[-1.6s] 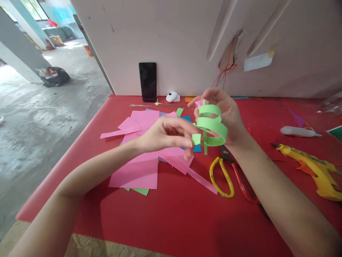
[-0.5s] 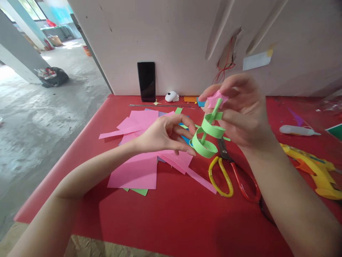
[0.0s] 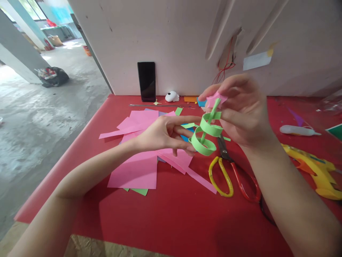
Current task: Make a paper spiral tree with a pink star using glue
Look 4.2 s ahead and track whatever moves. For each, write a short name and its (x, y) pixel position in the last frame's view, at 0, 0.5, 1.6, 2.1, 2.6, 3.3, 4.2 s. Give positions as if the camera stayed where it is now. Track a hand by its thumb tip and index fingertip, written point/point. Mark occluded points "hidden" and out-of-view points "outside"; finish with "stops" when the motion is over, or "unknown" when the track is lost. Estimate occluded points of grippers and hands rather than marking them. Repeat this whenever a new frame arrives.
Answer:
green paper spiral tree with pink star: (209, 127) (209, 123) (184, 123) (185, 123) (185, 122) (189, 116) (196, 115)
left hand: (196, 147)/(208, 119) (193, 151)/(202, 124) (188, 118)/(183, 124) (188, 126)/(185, 126) (187, 127)/(183, 126) (192, 134)/(190, 126) (189, 134)/(190, 115)
right hand: (208, 112)/(221, 95) (209, 105)/(215, 91) (186, 113)/(185, 108) (185, 112)/(184, 113) (186, 111)/(185, 113) (195, 101)/(193, 105) (198, 100)/(198, 102)

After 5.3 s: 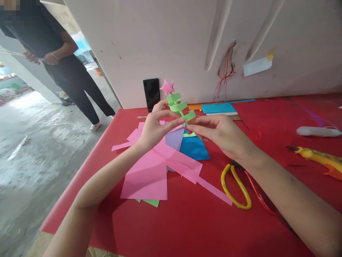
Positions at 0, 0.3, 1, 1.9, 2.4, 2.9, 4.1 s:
green paper spiral tree with pink star: (177, 104) (178, 106) (177, 105) (190, 130) (190, 124) (185, 135) (203, 141)
left hand: (190, 119)/(181, 123) (190, 121)/(183, 124) (190, 121)/(182, 123) (189, 144)/(186, 145) (192, 170)/(188, 179) outside/(157, 244) unknown
right hand: (183, 126)/(184, 130) (183, 124)/(184, 129) (182, 125)/(185, 128) (186, 128)/(183, 117) (191, 121)/(191, 116) (183, 131)/(186, 130) (198, 135)/(200, 135)

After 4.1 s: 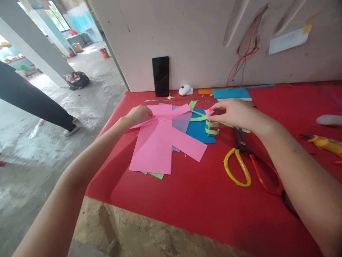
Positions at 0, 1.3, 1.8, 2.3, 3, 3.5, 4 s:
green paper spiral tree with pink star: (212, 124) (219, 117) (240, 102) (197, 147) (187, 146) stops
wide pink paper strip: (175, 136) (176, 134) (184, 101) (180, 105) stops
narrow pink paper strip: hidden (179, 133) (184, 100) (180, 103) stops
long pink paper strip: (163, 116) (175, 130) (182, 98) (179, 100) stops
right hand: (206, 118)/(209, 118) (216, 111)/(216, 108) (239, 92)/(240, 96) (181, 140)/(187, 143) (172, 140)/(165, 140) stops

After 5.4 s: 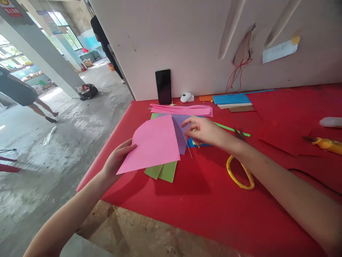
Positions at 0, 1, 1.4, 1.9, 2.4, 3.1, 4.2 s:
large pink paper sheet: (154, 144) (217, 72) (204, 85) (181, 117) (224, 74) (186, 145) (182, 123)
left hand: (140, 146)/(145, 139) (164, 121)/(166, 125) (148, 110)/(148, 110) (153, 111)/(154, 113) (145, 87)/(163, 90) (169, 117)/(172, 115) (161, 108)/(163, 108)
right hand: (182, 133)/(182, 133) (234, 77)/(235, 77) (279, 55)/(299, 36) (199, 115)/(200, 96) (250, 67)/(256, 71) (196, 114)/(190, 106) (199, 127)/(195, 123)

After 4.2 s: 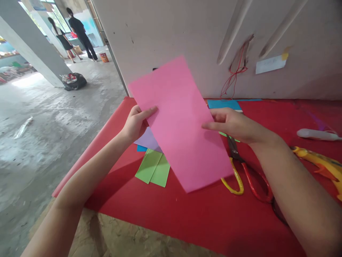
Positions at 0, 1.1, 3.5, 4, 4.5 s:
large pink paper sheet: (181, 126) (192, 147) hidden hidden (198, 153)
left hand: (158, 108)/(160, 107) (148, 131)/(143, 136) unknown
right hand: (197, 131)/(193, 125) (207, 140)/(208, 142) unknown

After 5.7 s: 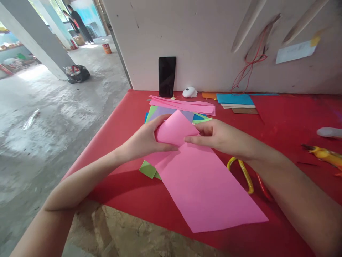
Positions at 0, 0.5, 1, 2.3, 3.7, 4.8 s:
large pink paper sheet: (199, 171) (197, 163) (200, 164) (202, 156) (179, 184) (253, 149)
left hand: (183, 148)/(176, 117) (177, 135)/(180, 132) (177, 142)/(174, 126) (174, 123)/(168, 134) (178, 147)/(153, 146) (149, 127)/(145, 137)
right hand: (178, 141)/(193, 145) (188, 148)/(178, 140) (190, 146)/(178, 134) (195, 140)/(187, 131) (180, 141)/(190, 150) (259, 90)/(253, 107)

